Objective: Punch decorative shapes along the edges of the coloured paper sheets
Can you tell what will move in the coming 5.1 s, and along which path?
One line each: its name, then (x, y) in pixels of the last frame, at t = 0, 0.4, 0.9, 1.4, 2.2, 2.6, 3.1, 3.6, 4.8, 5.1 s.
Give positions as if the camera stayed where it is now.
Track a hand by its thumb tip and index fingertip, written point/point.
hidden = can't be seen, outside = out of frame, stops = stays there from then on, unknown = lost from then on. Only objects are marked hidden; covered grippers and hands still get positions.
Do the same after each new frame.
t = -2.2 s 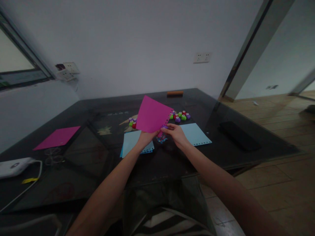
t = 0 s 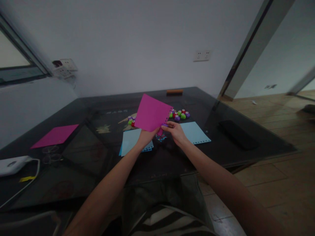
pink paper sheet: (152, 113) (151, 112) (151, 112) (148, 111) (146, 111) (148, 111) (145, 109) (146, 109) (155, 115) (162, 120)
purple craft punch: (164, 125) (164, 125) (163, 124) (162, 124) (163, 124) (165, 124) (163, 125) (180, 100) (180, 109) (180, 109)
left hand: (159, 127)/(157, 122) (158, 126)/(156, 121) (157, 125)/(154, 120) (155, 123)/(153, 119) (153, 123)/(152, 119) (153, 123)/(151, 119) (151, 122)/(151, 121) (152, 122)/(152, 123) (158, 125)/(156, 131) (160, 130)/(156, 133)
right hand: (161, 127)/(164, 123) (161, 127)/(164, 123) (161, 126)/(162, 122) (163, 123)/(161, 123) (165, 120)/(162, 124) (163, 123)/(161, 121) (159, 130)/(160, 124) (178, 102)/(177, 100) (182, 107)/(180, 108) (177, 117)/(175, 120)

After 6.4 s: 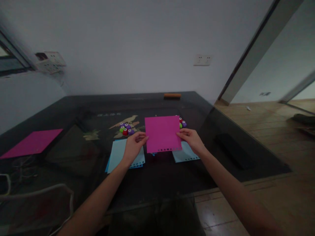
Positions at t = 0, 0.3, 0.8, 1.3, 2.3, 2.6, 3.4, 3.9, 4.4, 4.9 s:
pink paper sheet: (163, 134) (172, 132) (184, 141) (188, 145) stops
left hand: (149, 137)/(147, 136) (157, 135)/(151, 134) (171, 143)/(172, 142) (175, 147)/(176, 147) (176, 152)/(176, 145) (175, 153)/(176, 145) (181, 163)/(180, 151) (181, 163)/(180, 151) unknown
right hand: (176, 134)/(177, 134) (185, 135)/(186, 133) (196, 139)/(196, 135) (198, 142)/(198, 139) (196, 142)/(196, 139) (196, 142)/(196, 139) (196, 142)/(196, 139) (198, 141)/(198, 137) (198, 140)/(197, 138) (200, 138)/(199, 136)

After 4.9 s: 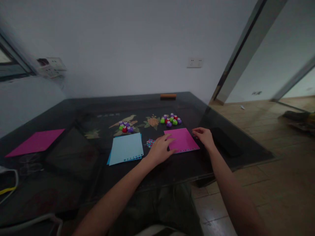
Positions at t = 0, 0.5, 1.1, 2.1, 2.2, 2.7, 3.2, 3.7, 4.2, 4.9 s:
light blue paper sheet: (127, 147) (127, 147) (127, 147) (127, 146) (127, 146) (126, 147) (129, 132) (127, 127) (150, 115) (158, 116)
left hand: (176, 149)/(177, 140) (119, 131)/(121, 130) (118, 138)/(120, 136) (122, 146)/(122, 135) (122, 146)/(121, 135) (119, 141)/(118, 136) (120, 136)/(120, 141) (118, 133)/(119, 139) (113, 123)/(115, 122) (124, 122)/(123, 122)
right hand: (193, 132)/(192, 131) (184, 128)/(183, 127) (141, 135)/(139, 132) (139, 140)/(138, 132) (139, 139)/(138, 132) (136, 138)/(136, 137) (139, 125)/(138, 125) (135, 134)/(134, 132) (152, 125)/(153, 124) (159, 126)/(159, 125)

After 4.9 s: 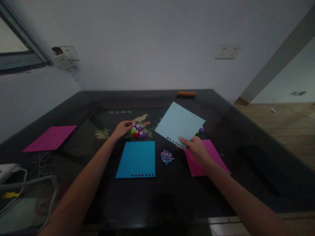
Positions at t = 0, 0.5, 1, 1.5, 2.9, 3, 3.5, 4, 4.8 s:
light blue paper sheet: (179, 125) (179, 125) (185, 121) (189, 126) (183, 129) (183, 129) (184, 128) (181, 132) (179, 133)
purple craft punch: (133, 125) (132, 123) (133, 118) (163, 150) (163, 150) (163, 151) (164, 150) stops
left hand: (136, 125)/(135, 123) (135, 125)/(133, 123) (135, 120)/(135, 114) (164, 148)/(167, 142) (166, 151)/(166, 146) (167, 151)/(166, 146) (167, 152)/(166, 146) (166, 151)/(165, 149) (166, 148)/(165, 148)
right hand: (179, 138)/(179, 135) (179, 138)/(179, 136) (182, 135)/(182, 133) (184, 141)/(183, 140) (180, 146)/(180, 143) (180, 145)/(180, 142) (181, 145)/(180, 143) (180, 147)/(179, 145) (178, 148)/(178, 146)

